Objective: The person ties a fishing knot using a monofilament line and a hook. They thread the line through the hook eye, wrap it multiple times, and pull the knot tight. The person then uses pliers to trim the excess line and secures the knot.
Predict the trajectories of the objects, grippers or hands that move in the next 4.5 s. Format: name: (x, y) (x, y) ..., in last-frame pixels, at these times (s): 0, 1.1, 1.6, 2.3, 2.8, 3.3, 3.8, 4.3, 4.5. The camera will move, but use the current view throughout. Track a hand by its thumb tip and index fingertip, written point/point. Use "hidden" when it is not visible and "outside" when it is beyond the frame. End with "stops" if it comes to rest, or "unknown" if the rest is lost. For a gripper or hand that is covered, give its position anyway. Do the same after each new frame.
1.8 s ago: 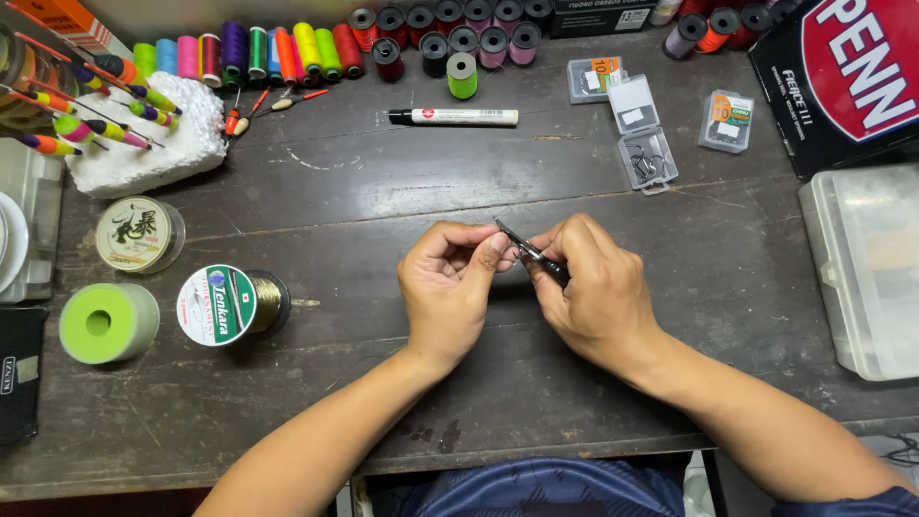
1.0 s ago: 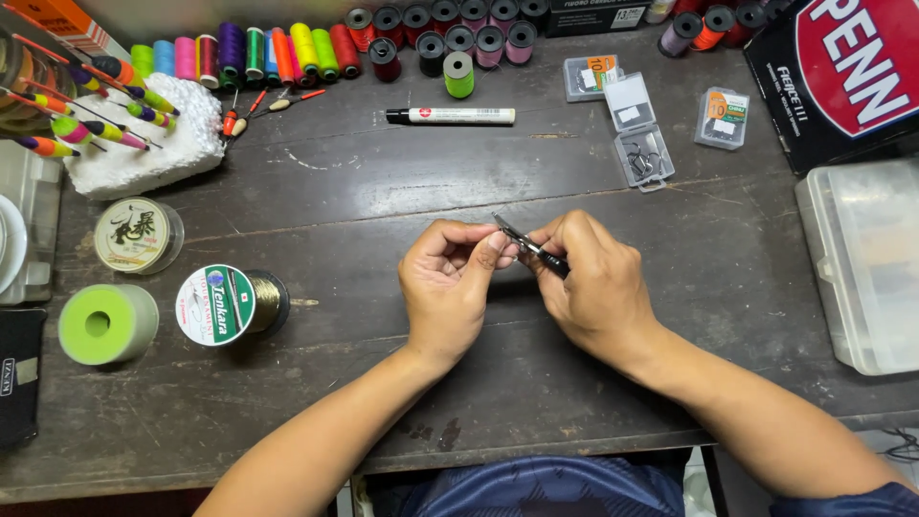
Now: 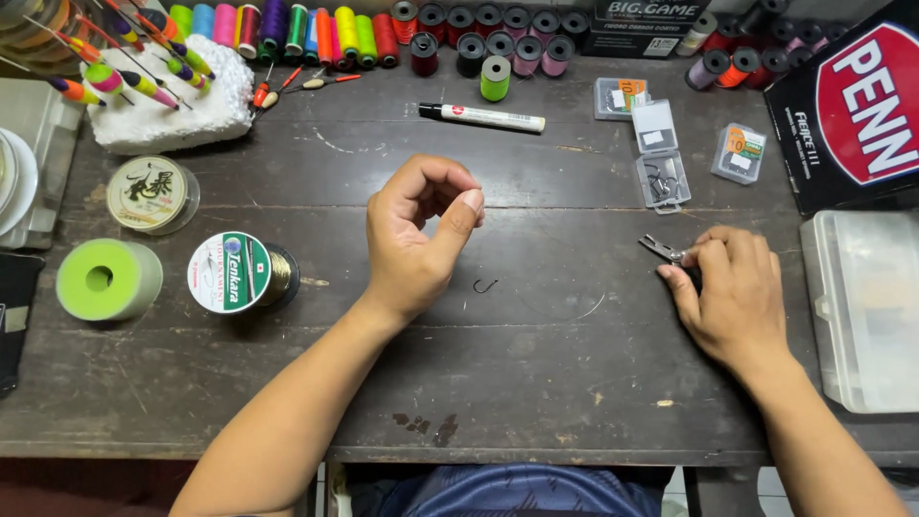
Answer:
black-handled fishing pliers: (672, 256) (718, 298) stops
small dark fishing hook: (485, 286) (464, 296) hidden hidden hidden (485, 295) (553, 267) (620, 239) (605, 237)
small dark fishing hook: hidden hidden hidden hidden hidden (587, 258) (629, 257) (678, 255) (677, 252)
thin monofilament fishing line: (481, 208) (495, 210) (529, 240) (544, 216) (550, 251) (572, 238) (647, 228) (657, 203) (658, 187)
left hand: (474, 195)/(468, 195) (491, 204)/(489, 204) (522, 241)/(527, 229) (517, 227)/(514, 203) (555, 261)/(548, 244) (520, 215)/(511, 186) (545, 238)/(548, 201) (584, 342)/(572, 269) (580, 389)/(589, 374)
right hand: (666, 268)/(698, 265) (679, 334)/(700, 322) (603, 247)/(603, 252) (572, 223)/(573, 204) (563, 219)/(546, 234) (579, 229)/(575, 235) (668, 205)/(657, 228) (675, 181)/(670, 205) (677, 165)/(671, 191)

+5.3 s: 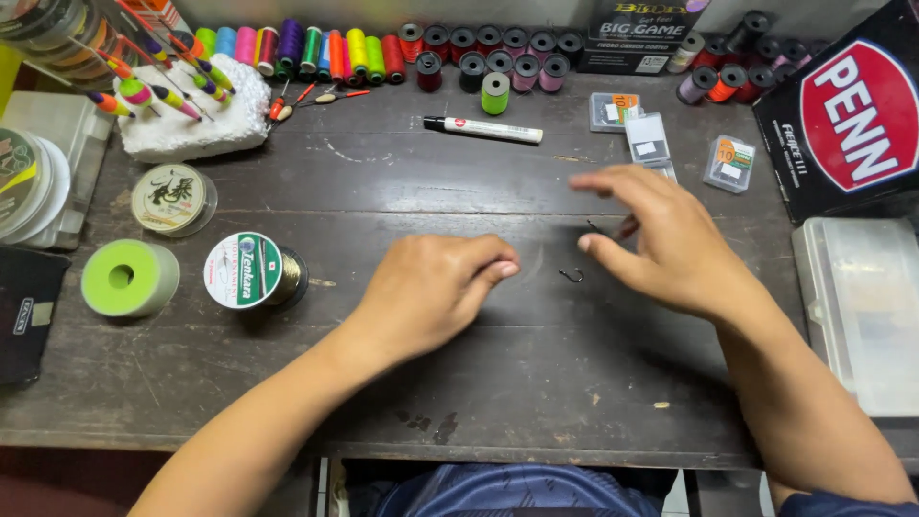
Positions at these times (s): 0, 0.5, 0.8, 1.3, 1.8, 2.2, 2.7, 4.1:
Tenkara fishing line spool: (253, 271) (253, 271) (253, 271) (253, 271) (253, 271) (253, 271) (232, 244) (247, 239)
small dark fishing hook: (595, 225) (591, 230) (589, 232) (592, 232) (588, 228) (585, 226) (581, 223) (577, 236)
thin monofilament fishing line: (523, 263) (457, 254) (438, 225) (413, 268) (420, 248) (410, 256) (412, 208) (485, 237)
left hand: (505, 267)/(507, 267) (345, 270)/(354, 276) (283, 235)/(285, 248) (231, 327)/(232, 326) (240, 258)/(254, 256) (210, 277)/(212, 273) (201, 189)/(203, 177) (358, 262)/(370, 265)
right hand: (584, 248)/(572, 186) (568, 230)/(565, 237) (587, 208)/(593, 221) (592, 213)/(596, 227) (582, 234)/(587, 247) (588, 238)/(594, 245) (589, 229)/(591, 236) (592, 211)/(598, 216)

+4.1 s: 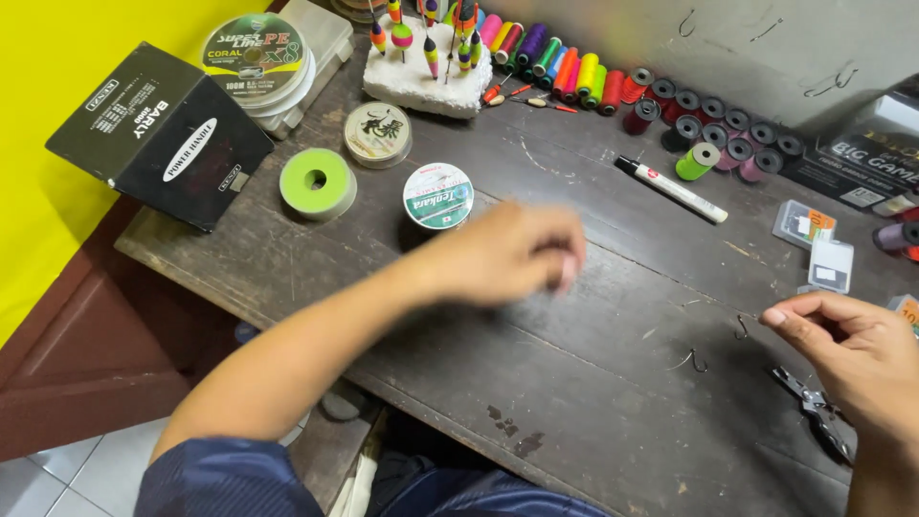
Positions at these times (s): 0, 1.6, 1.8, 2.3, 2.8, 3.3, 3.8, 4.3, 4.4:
small dark fishing hook: (698, 360) (746, 325) (790, 326) (791, 331) (793, 337) (763, 350) (735, 361) stops
small dark fishing hook: (742, 327) hidden (894, 357) (812, 335) (808, 344) (804, 352) (800, 360) stops
thin monofilament fishing line: (668, 292) (678, 222) (873, 320) (754, 294) (736, 283) (709, 309) (718, 254) (796, 270) (772, 269)
left hand: (564, 266)/(574, 274) (402, 118)/(400, 113) (427, 129)/(461, 79) (736, 290)/(722, 297) (649, 238)/(649, 247) (682, 268)/(678, 270) (702, 248)/(700, 251) (824, 273)/(811, 239) (797, 317)/(794, 247)
right hand: (768, 311)/(770, 318) outside (890, 316)/(889, 320) (776, 299)/(771, 309) (832, 337)/(822, 339) (751, 374)/(747, 371) (829, 318)/(812, 275) (781, 271)/(770, 280) (779, 267)/(774, 269)

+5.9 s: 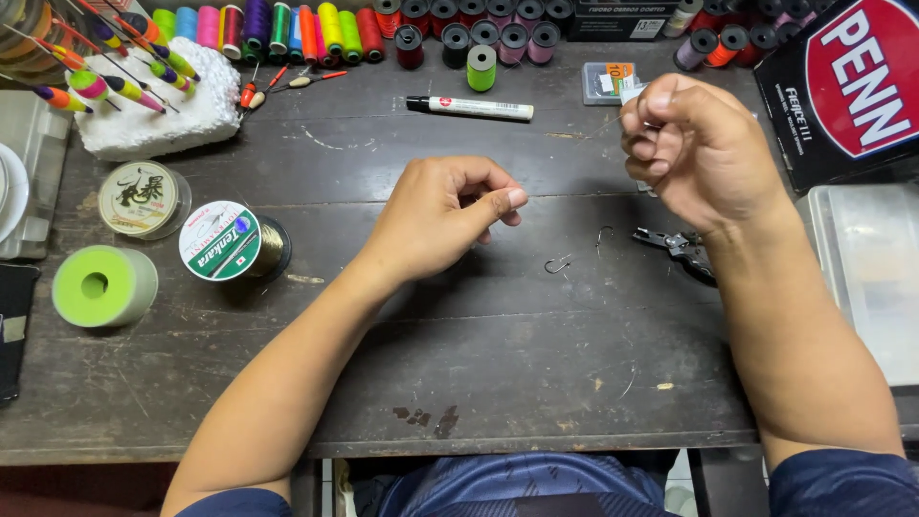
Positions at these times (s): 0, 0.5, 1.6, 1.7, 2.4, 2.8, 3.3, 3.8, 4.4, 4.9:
thin monofilament fishing line: (572, 155) (573, 156) (526, 206) (524, 204) (552, 194) (550, 200) (552, 201) (558, 201) (569, 196) (576, 192)
left hand: (520, 191)/(516, 210) (520, 197)/(514, 216) (519, 203)/(523, 218) (517, 201)/(522, 217) (532, 212)/(536, 210) (536, 224)/(541, 221) (535, 224)/(539, 222) (540, 224)/(545, 221) (532, 209)/(544, 212) (536, 220)/(548, 214)
right hand: (653, 104)/(657, 115) (647, 96)/(635, 93) (532, 210)/(519, 167) (527, 208)/(519, 175) (567, 168)/(567, 175) (567, 169)/(565, 177) (568, 172)/(564, 177) (576, 166)/(573, 171) (591, 173)/(599, 173) (604, 172)/(604, 175)

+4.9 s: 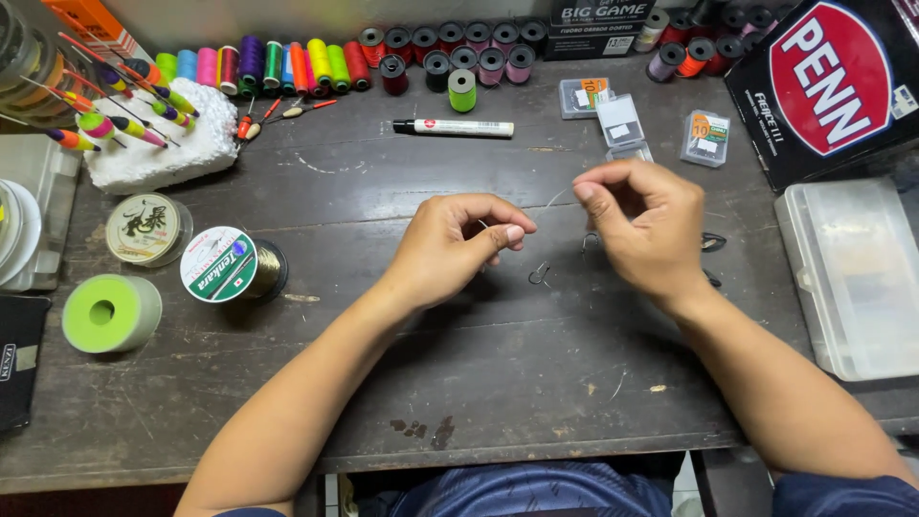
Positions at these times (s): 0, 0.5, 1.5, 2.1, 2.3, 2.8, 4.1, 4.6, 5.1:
thin monofilament fishing line: (554, 201) (535, 216) (549, 207) (537, 234) (534, 240) (535, 241) (553, 234) (547, 214) (526, 247)
left hand: (518, 230)/(530, 224) (528, 239)/(520, 202) (504, 210)/(504, 213) (517, 227)/(514, 233) (522, 231)/(518, 236) (523, 238)/(523, 238) (512, 242)/(512, 239) (498, 231)/(498, 232) (506, 238)/(506, 237)
right hand: (579, 182)/(579, 184) (546, 215)/(545, 218) (591, 195)/(594, 192) (561, 234)/(582, 206) (545, 247)/(568, 210) (538, 239)/(541, 201) (600, 188)/(613, 182) (586, 194)/(593, 187) (537, 260)/(542, 213)

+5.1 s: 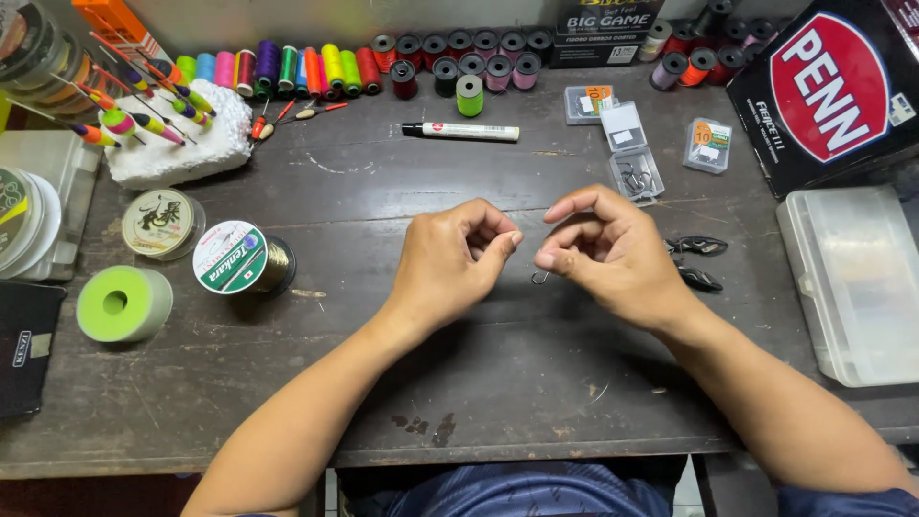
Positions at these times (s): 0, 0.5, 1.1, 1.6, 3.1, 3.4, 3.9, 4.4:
left hand: (511, 237)/(511, 236) (515, 242)/(516, 241) (517, 247)/(516, 248) (521, 253)/(518, 252) (506, 239)/(506, 239) (510, 245)/(510, 245) (520, 252)/(520, 251) (524, 255)/(523, 254)
right hand: (541, 259)/(547, 213) (544, 236)/(550, 206) (531, 248)/(530, 214) (530, 245)/(534, 236) (573, 242)/(576, 218) (544, 272)/(553, 214) (539, 279)/(543, 219) (539, 243)/(540, 230)

